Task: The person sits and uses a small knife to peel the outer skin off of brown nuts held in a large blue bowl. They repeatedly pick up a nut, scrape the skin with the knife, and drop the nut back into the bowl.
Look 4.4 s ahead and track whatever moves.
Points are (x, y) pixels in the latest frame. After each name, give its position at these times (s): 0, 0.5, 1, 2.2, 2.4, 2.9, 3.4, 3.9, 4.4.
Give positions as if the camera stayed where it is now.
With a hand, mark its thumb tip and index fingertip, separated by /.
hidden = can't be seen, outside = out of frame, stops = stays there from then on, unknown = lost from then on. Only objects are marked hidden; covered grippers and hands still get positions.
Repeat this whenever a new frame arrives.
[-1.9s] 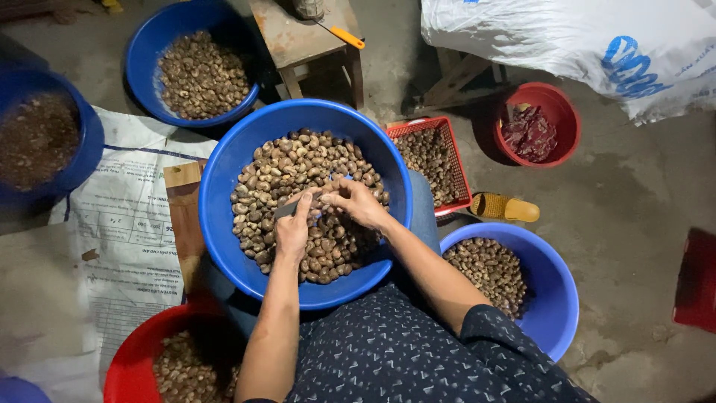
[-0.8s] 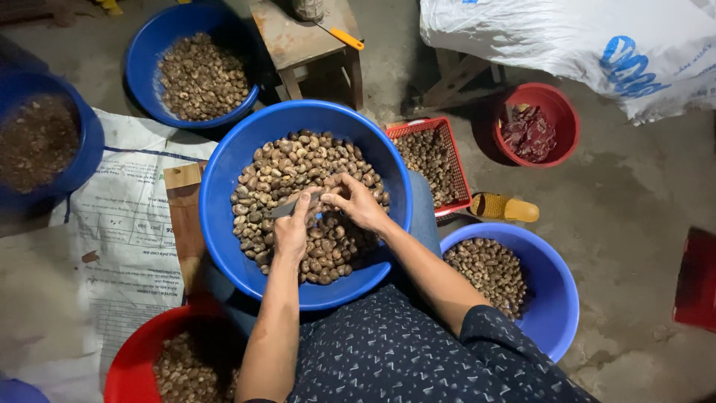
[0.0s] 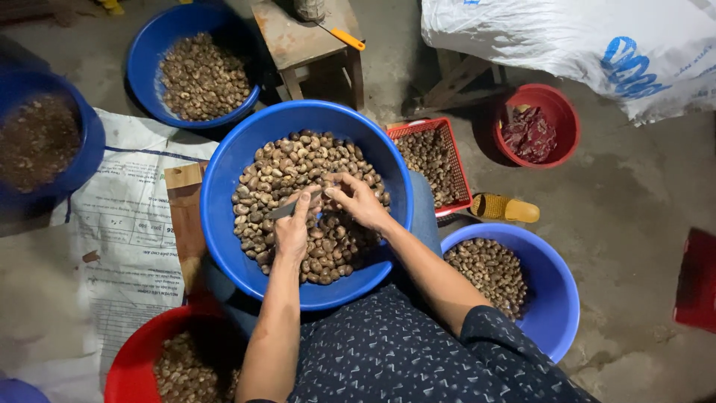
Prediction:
small dark knife: (285, 209) (289, 210) (290, 210) (286, 208) (283, 210) (286, 211) (261, 215) (262, 215) (284, 214)
brown nut: (323, 191) (323, 198) (324, 196) (324, 194) (388, 184) hidden hidden hidden hidden
left hand: (306, 193)/(314, 186) (313, 195)/(317, 189) (316, 195)/(321, 190) (304, 195)/(309, 188) (300, 194)/(304, 188) (304, 193)/(307, 191) (269, 195)/(272, 187) (270, 189)/(272, 180) (297, 195)/(299, 189)
right hand: (328, 190)/(326, 179) (323, 197)/(320, 184) (323, 201)/(322, 190) (326, 191)/(328, 184) (391, 184)/(390, 173) (492, 264)/(500, 265) (369, 184)/(368, 172) (305, 221)/(299, 217) (309, 185)/(310, 186)

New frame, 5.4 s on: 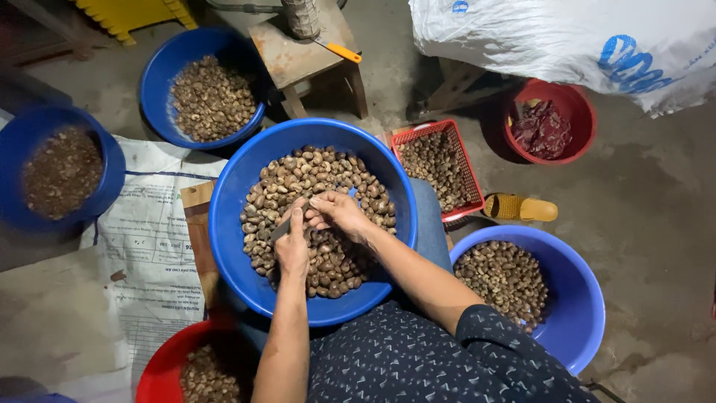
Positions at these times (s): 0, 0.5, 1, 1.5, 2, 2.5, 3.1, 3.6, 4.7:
brown nut: (308, 204) (306, 205) (307, 207) (308, 207) (312, 207) (312, 207) (313, 206) (350, 187) hidden
right hand: (311, 201)/(310, 203) (310, 203)/(309, 202) (311, 204)/(308, 197) (312, 207)/(312, 192) (316, 207)/(313, 192) (314, 208)/(313, 189) (314, 207)/(314, 189) (350, 188)/(348, 176) (490, 231)/(497, 219)

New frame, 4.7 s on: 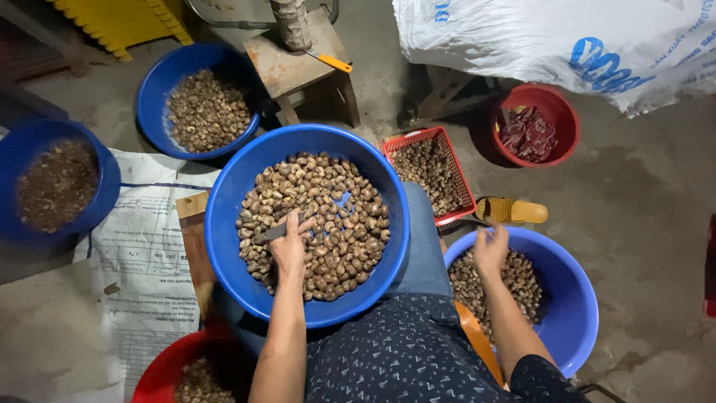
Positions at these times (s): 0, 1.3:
left hand: (293, 213)/(298, 208) (275, 220)/(279, 212)
right hand: (482, 232)/(488, 221) (317, 246)/(306, 236)

